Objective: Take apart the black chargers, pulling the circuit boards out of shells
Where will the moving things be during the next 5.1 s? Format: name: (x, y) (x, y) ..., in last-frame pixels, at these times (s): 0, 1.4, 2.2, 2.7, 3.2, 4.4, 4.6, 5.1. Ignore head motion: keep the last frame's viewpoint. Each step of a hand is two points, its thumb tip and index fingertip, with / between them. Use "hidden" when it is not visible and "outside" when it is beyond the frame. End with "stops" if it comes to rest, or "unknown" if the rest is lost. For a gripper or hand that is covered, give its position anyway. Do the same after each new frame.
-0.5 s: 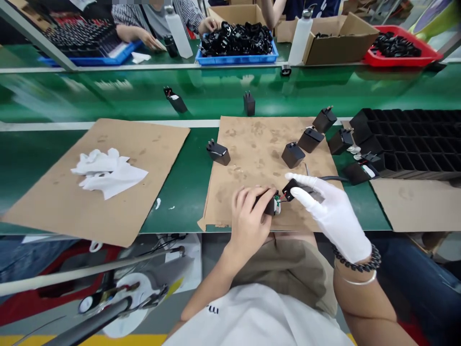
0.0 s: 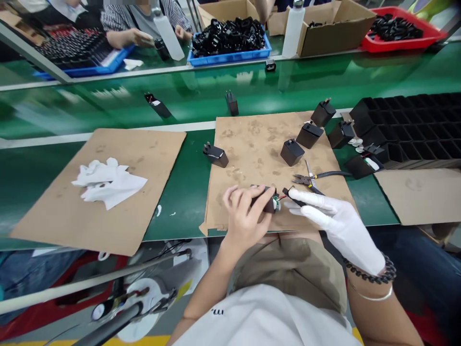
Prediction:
black charger: (272, 200) (287, 199) (281, 196) (287, 196) (289, 204) stops
left hand: (263, 204)/(275, 191) (289, 207)/(288, 188) (280, 210)/(280, 190) (276, 199)/(278, 187) (284, 206)/(287, 193) (278, 197)/(286, 194) (278, 197)/(289, 196) (276, 203)/(287, 202)
right hand: (296, 207)/(285, 193) (298, 208)/(286, 193) (281, 201)/(279, 189) (282, 206)/(280, 192) (287, 210)/(289, 194) (284, 213)/(279, 204) (286, 215)/(288, 196) (288, 215)/(285, 201)

